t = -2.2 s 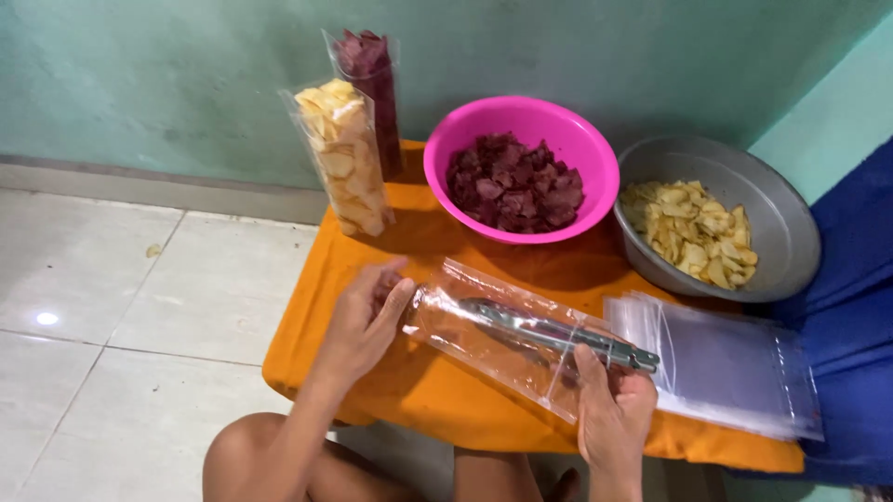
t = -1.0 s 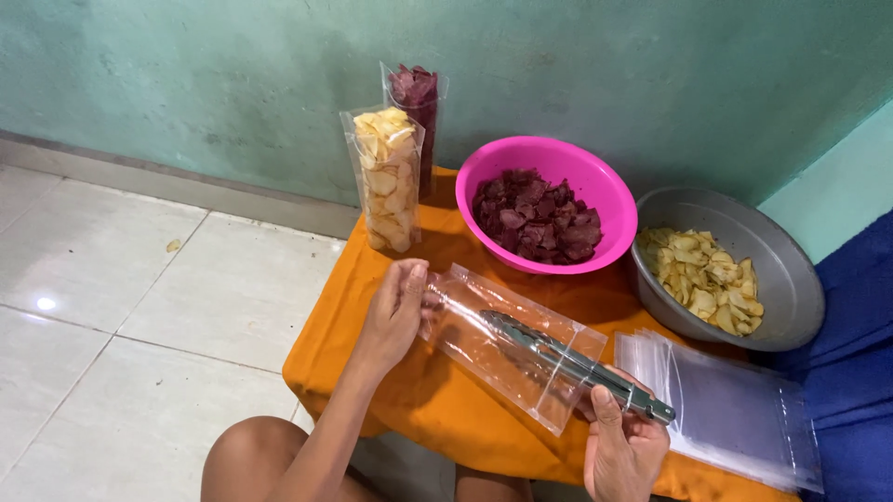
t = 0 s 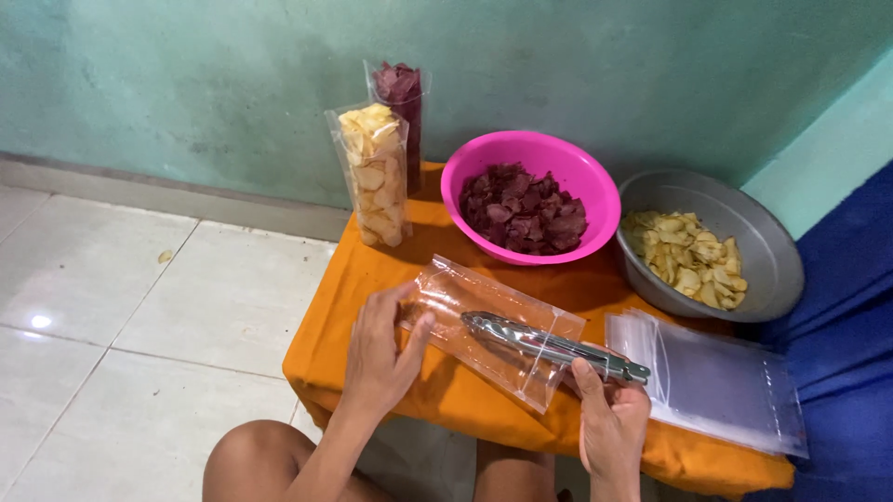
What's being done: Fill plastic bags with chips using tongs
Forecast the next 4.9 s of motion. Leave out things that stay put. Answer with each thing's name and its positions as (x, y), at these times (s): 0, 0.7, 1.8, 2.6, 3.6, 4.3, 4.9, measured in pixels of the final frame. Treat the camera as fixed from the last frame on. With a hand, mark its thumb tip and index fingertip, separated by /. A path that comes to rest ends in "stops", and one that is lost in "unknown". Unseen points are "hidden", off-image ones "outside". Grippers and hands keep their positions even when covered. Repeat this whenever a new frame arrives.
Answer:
clear plastic zip bag: (491, 332) (494, 331) (498, 333) (510, 319) (510, 328) stops
metal tongs: (555, 347) (554, 347) (556, 351) (546, 320) (525, 328) (534, 324) (519, 325)
left hand: (430, 317)/(417, 287) (434, 305)/(422, 276) (437, 302)/(424, 276) (432, 248)/(461, 249) (431, 251)/(462, 247) (425, 249)/(461, 248) (418, 248)/(461, 249)
right hand: (579, 361)/(579, 355) (578, 359)/(580, 348) (582, 367)/(584, 356) (549, 350)/(562, 315) (535, 352)/(537, 325) (541, 349)/(548, 319) (531, 353)/(534, 324)

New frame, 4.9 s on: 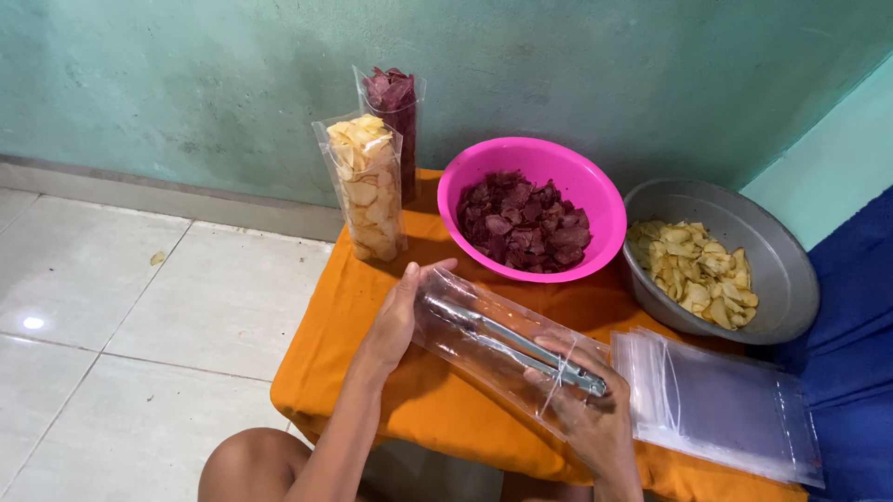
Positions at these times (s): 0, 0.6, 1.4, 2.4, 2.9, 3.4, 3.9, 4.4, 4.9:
clear plastic zip bag: (505, 349) (511, 350) (501, 357) (442, 247) stops
metal tongs: (518, 344) (531, 351) (552, 351) (603, 203) (635, 209) (642, 226) (639, 229) (627, 227) (636, 239)
left hand: (413, 264)/(458, 262) (420, 266)/(464, 266) (553, 418)/(555, 309) (478, 273)/(433, 209) (480, 265)/(434, 200) (478, 262)/(435, 194) (484, 277)/(437, 199) stops
right hand: (529, 375)/(533, 343) (539, 381)/(549, 346) (557, 365)/(556, 342) (609, 208)/(613, 221) (670, 215)/(656, 228) (652, 225)/(648, 243) (648, 226)/(649, 241) (654, 229)/(663, 243) (637, 237)/(654, 253)

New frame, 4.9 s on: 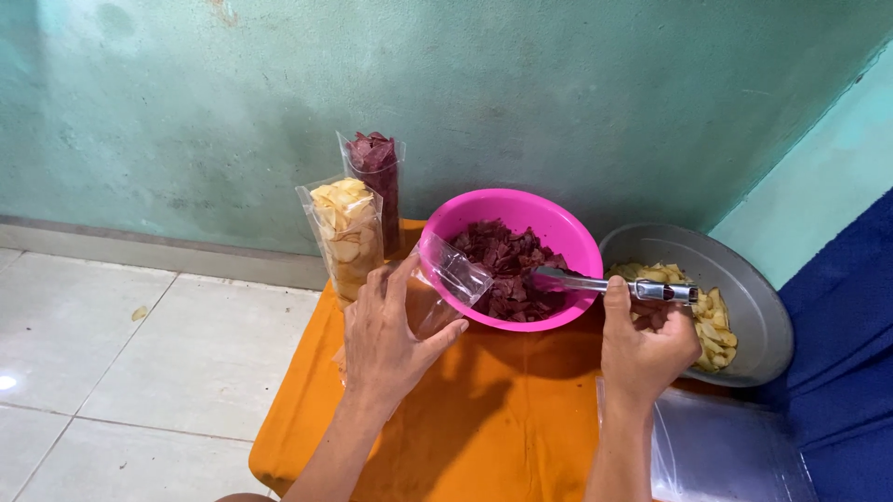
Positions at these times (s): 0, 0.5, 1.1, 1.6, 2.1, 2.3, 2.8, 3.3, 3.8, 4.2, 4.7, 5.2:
clear plastic zip bag: (430, 298) (435, 302) (447, 296) (454, 285) (454, 283) (455, 282) (457, 287) (459, 286) (452, 280) stops
metal tongs: (611, 286) (638, 285) (655, 262) (580, 260) (656, 236) (648, 251) (643, 252) (638, 228) (597, 245) (593, 246) (597, 240) (615, 234)
left hand: (464, 328)/(417, 256) (468, 325)/(425, 258) (482, 328)/(431, 248) (457, 343)/(407, 278) (464, 353)/(412, 280) (462, 359)/(413, 282) (470, 360)/(416, 277) (472, 354)/(414, 276) (464, 344)/(398, 274) stops
right hand: (613, 283)/(629, 299) (669, 284)/(673, 296) (679, 254)/(693, 260) (593, 270)/(604, 267) (689, 229)/(688, 235) (655, 247)/(675, 251) (654, 244)/(663, 255) (679, 220)/(677, 230) (608, 241)/(623, 242) (603, 241)/(611, 244) (606, 238)/(620, 237) (629, 226)/(638, 234)

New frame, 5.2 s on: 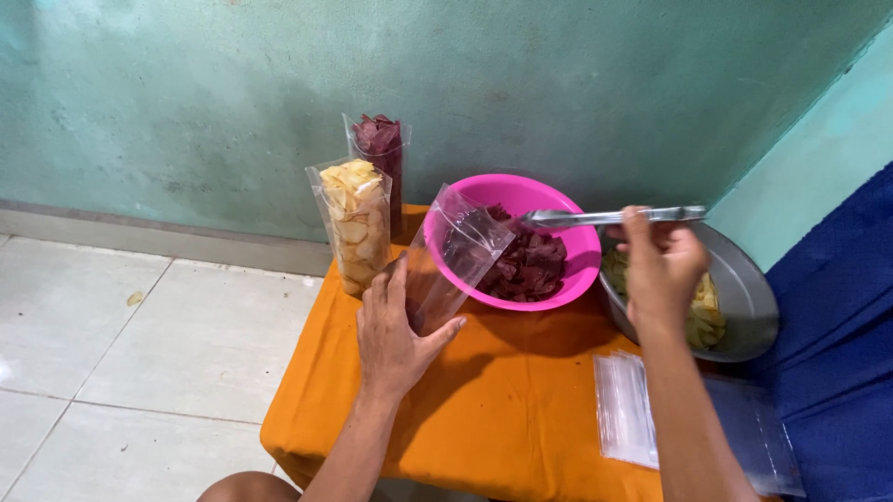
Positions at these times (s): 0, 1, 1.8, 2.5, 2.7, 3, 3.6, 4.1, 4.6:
metal tongs: (611, 218) (542, 223) (590, 198) (575, 236) (594, 232) (595, 235) (611, 204) (581, 217) (612, 200)
right hand: (625, 210)/(633, 218) (546, 225)/(558, 221) (618, 195)/(626, 187) (581, 238)/(585, 259) (601, 234)/(607, 236) (604, 238)/(607, 244) (650, 198)/(653, 206) (588, 212)/(601, 220) (638, 186)/(650, 194)

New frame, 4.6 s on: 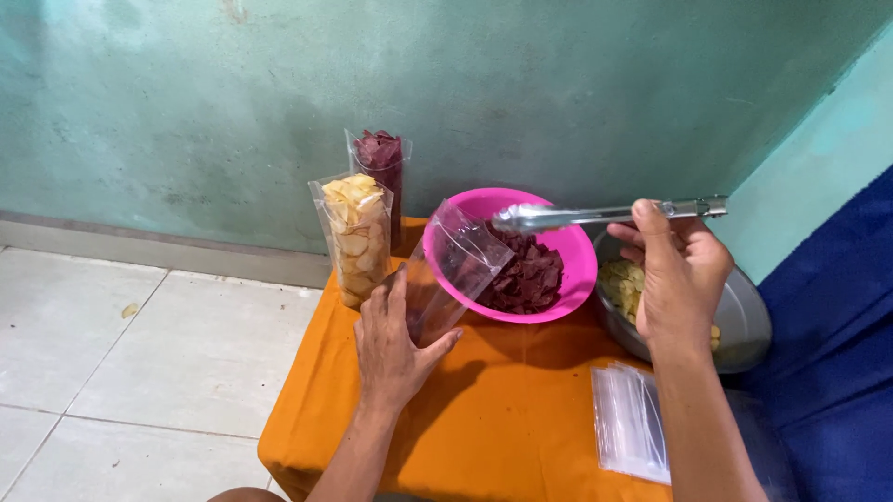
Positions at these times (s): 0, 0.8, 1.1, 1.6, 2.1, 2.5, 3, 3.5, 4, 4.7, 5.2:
metal tongs: (608, 215) (605, 249) (638, 214) (636, 247) (635, 247) (658, 212) (609, 242) (624, 241) (609, 222) (577, 257) (559, 256)
right hand: (633, 202)/(645, 209) (608, 244)/(619, 244) (677, 207)/(681, 223) (641, 237)/(651, 250) (640, 237)/(648, 245) (689, 202)/(688, 217) (619, 236)/(625, 238) (635, 235)/(644, 237) (642, 215)/(645, 225) (578, 258)/(589, 259) (564, 254)/(578, 256)

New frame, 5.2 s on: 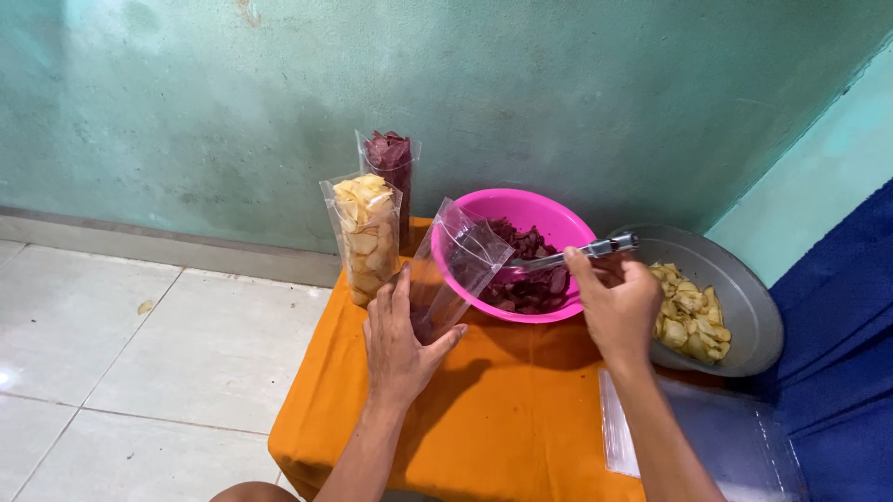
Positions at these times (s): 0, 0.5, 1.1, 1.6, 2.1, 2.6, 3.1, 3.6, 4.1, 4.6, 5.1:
metal tongs: (567, 257) (619, 233) (623, 228) (610, 247) (637, 238) (626, 217) (622, 253) (622, 253) (647, 212) (628, 244) (651, 236)
right hand: (571, 254)/(586, 257) (633, 226)/(643, 238) (638, 218)/(650, 235) (608, 244)/(625, 248) (647, 232)/(657, 240) (663, 207)/(666, 219) (626, 246)/(641, 249) (622, 248)/(639, 252) (678, 205)/(677, 223) (624, 241)/(647, 247) (662, 233)/(673, 246)

